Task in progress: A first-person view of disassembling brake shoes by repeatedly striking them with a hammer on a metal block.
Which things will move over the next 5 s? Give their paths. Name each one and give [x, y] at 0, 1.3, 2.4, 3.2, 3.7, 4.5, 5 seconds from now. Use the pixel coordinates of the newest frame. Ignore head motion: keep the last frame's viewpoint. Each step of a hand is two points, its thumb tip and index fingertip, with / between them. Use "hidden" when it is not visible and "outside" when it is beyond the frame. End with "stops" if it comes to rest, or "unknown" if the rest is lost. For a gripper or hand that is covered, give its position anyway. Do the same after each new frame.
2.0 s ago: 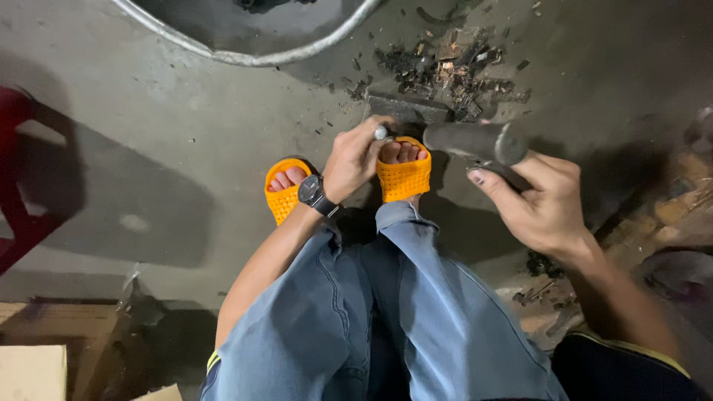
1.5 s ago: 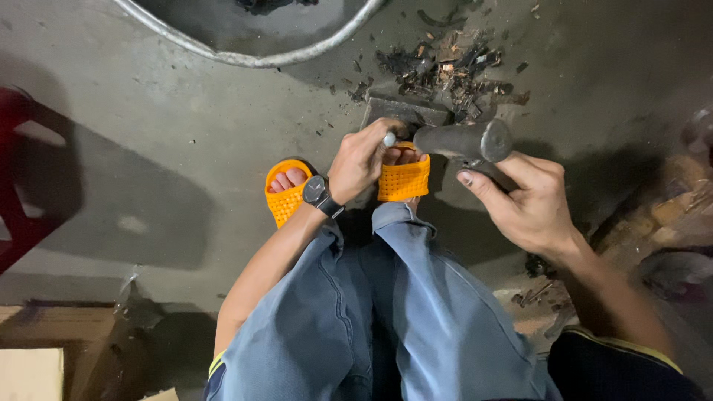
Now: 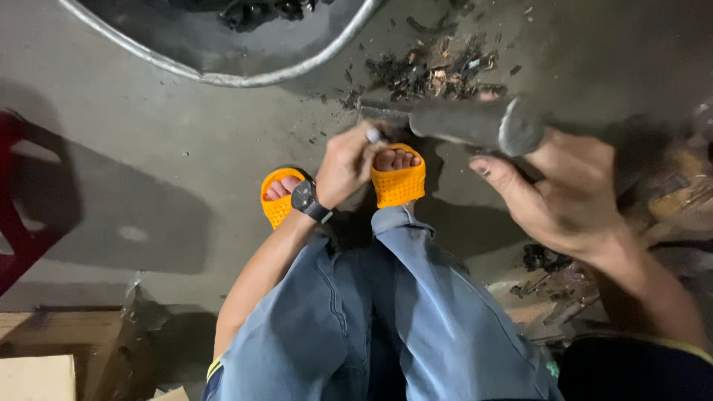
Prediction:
steel hammer: [479, 127] [465, 145] [450, 121] [498, 68] [446, 104] [524, 91] [476, 132]
steel chisel: [374, 135] [395, 141] [392, 135] [408, 123] [400, 122] [406, 131] [403, 119]
left hand: [376, 137]/[386, 132] [376, 148]/[396, 142] [372, 141]/[408, 124] [381, 132]/[401, 127] [391, 125]/[399, 123] [375, 146]/[407, 124] [383, 142]/[407, 129]
right hand: [479, 159]/[490, 125] [461, 175]/[463, 142] [462, 154]/[474, 136] [477, 120]/[520, 154] [466, 135]/[474, 119] [516, 127]/[511, 134] [483, 167]/[476, 142]

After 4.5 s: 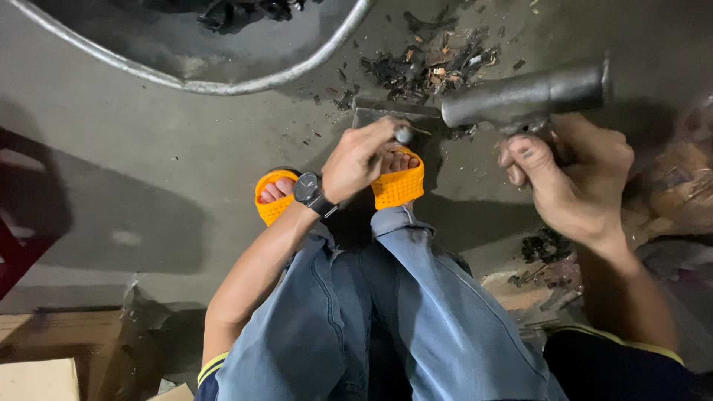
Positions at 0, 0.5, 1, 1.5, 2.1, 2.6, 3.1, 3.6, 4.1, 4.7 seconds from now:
steel hammer: [526, 102] [475, 148] [511, 124] [518, 137] [506, 110] [576, 25] [474, 108] [540, 114] [554, 118] [477, 137]
steel chisel: [402, 135] [399, 123] [402, 129] [393, 128] [407, 113] [418, 109] [412, 117] [407, 126] [425, 130] hidden
left hand: [371, 150]/[403, 128] [379, 146]/[403, 134] [379, 143]/[403, 128] [374, 142]/[398, 133] [404, 127]/[407, 127] [383, 131]/[412, 129] [387, 139]/[410, 135] [393, 134]/[415, 128] [387, 143]/[424, 132] [398, 138]/[429, 137]
right hand: [518, 142]/[512, 146] [483, 185]/[475, 157] [504, 160]/[516, 159] [510, 186]/[519, 159] [504, 162]/[528, 187] [557, 110]/[570, 96] [488, 142]/[498, 155] [533, 155]/[534, 154] [556, 159]/[550, 171] [479, 171]/[483, 139]

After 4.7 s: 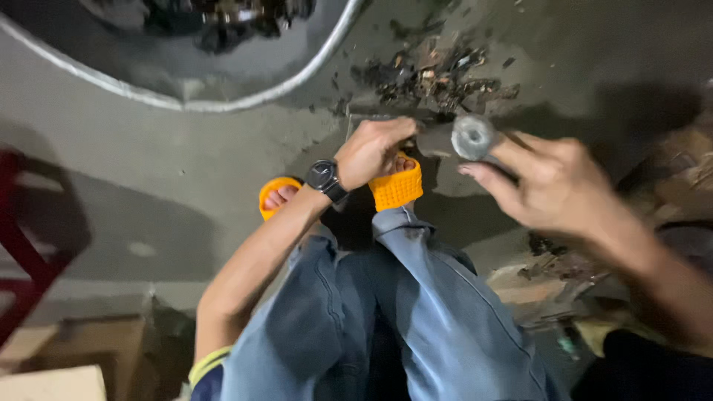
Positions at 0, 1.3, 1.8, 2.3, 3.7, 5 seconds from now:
steel hammer: [468, 139] [539, 82] [604, 89] [470, 121] [481, 27] [396, 148]
steel chisel: hidden [433, 124] [432, 123] [414, 130] [379, 128] [255, 131]
left hand: [394, 141]/[423, 139] [403, 143]/[425, 137] [404, 141]/[421, 125] [397, 146]/[415, 131] [360, 141]/[367, 141] [246, 150]/[235, 146]
right hand: [471, 172]/[473, 140] [591, 147]/[595, 97] [572, 149]/[555, 157] [484, 147]/[483, 143] [478, 117]/[471, 126] [392, 172]/[390, 193]

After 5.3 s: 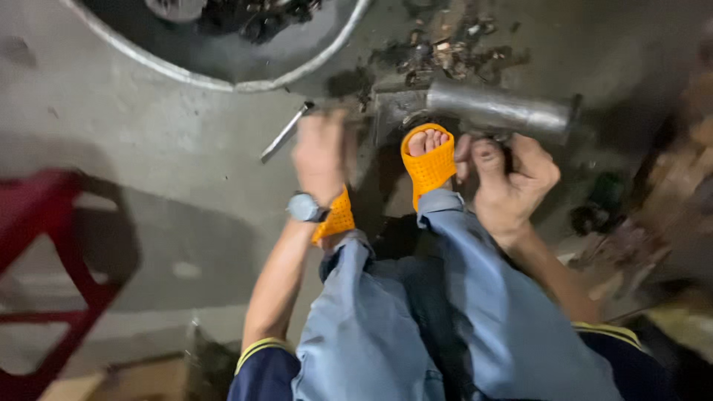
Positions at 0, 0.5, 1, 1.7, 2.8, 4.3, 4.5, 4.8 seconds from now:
steel hammer: [498, 113] [542, 203] [556, 172] [524, 157] [555, 157] [447, 117] [575, 148] [478, 108]
curved dark brake shoe: [419, 118] [417, 89] [357, 134] hidden hidden hidden hidden hidden
left hand: [349, 136]/[341, 112] [410, 106]/[421, 94] [376, 140]/[365, 121] [281, 86]/[266, 46] outside [402, 130]/[391, 133] [403, 130]/[390, 135] [405, 136]/[390, 146]
right hand: [472, 134]/[470, 157] [532, 216]/[540, 230] [545, 188]/[540, 202] [513, 175]/[514, 174] [562, 171]/[561, 153] [458, 162]/[467, 145] [498, 169]/[511, 161] [481, 160]/[498, 150]

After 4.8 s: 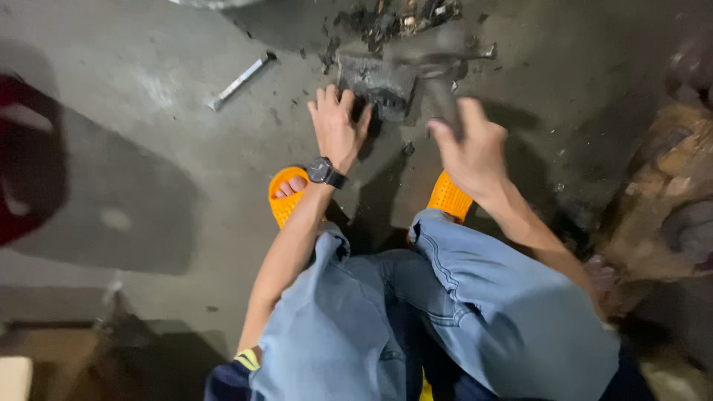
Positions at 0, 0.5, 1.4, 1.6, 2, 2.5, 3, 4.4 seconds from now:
steel hammer: [435, 67] [479, 79] [583, 120] [407, 101] [468, 148] [424, 123] [407, 105] [516, 131]
curved dark brake shoe: [381, 100] [377, 106] [376, 102] [370, 110] [371, 100] [371, 112] [378, 117] [364, 94]
left hand: [366, 104]/[349, 109] [369, 113]/[348, 117] [361, 108]/[344, 117] [363, 114]/[343, 121] [362, 112]/[341, 122] [366, 114]/[348, 114] [367, 118]/[354, 119] [336, 97]/[341, 71]
right hand: [434, 124]/[453, 118] [455, 137]/[463, 139] [499, 137]/[506, 132] [418, 145]/[432, 143] [434, 139]/[438, 120] [420, 145]/[427, 135] [421, 151]/[433, 142] [495, 162]/[504, 164]

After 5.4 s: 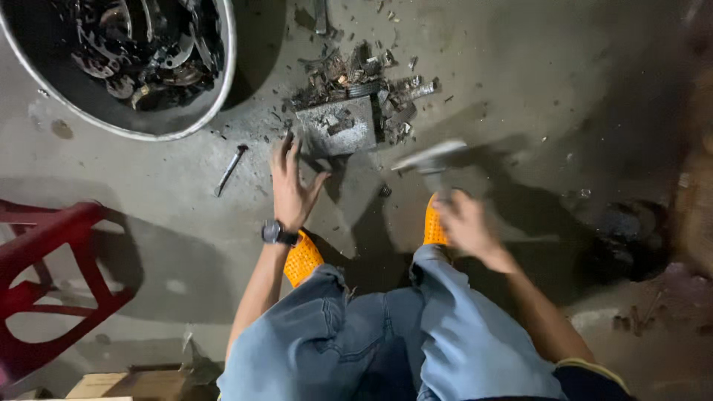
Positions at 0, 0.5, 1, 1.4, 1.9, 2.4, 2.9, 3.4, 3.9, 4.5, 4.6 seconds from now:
steel hammer: [431, 165] [433, 60] [526, 162] [525, 162] [476, 152] [434, 143] [542, 151] [533, 138] [512, 133] [491, 96] [469, 69]
steel chisel: [231, 170] [231, 170] [231, 170] [231, 170] [231, 170] [231, 170] [231, 170] [231, 170] [237, 166] [261, 115] [283, 111]
curved dark brake shoe: hidden hidden outside outside [319, 158] [342, 148] [349, 146] [366, 132] [382, 135] hidden hidden
left hand: [328, 173]/[298, 137] [280, 188]/[277, 160] outside outside [305, 168]/[313, 180] [326, 164]/[315, 163] [326, 172]/[318, 150] [340, 145]/[333, 126] [230, 179]/[229, 176] [282, 130]/[280, 121] [296, 121]/[295, 114]
right hand: [429, 201]/[435, 210] [429, 107]/[430, 127] [508, 193]/[509, 206] [506, 197]/[503, 205] [465, 192]/[466, 197] [438, 190]/[441, 194] [539, 195]/[554, 174] [535, 175]/[542, 167] [506, 159]/[513, 147] [486, 116]/[492, 106] [460, 93]/[465, 90]

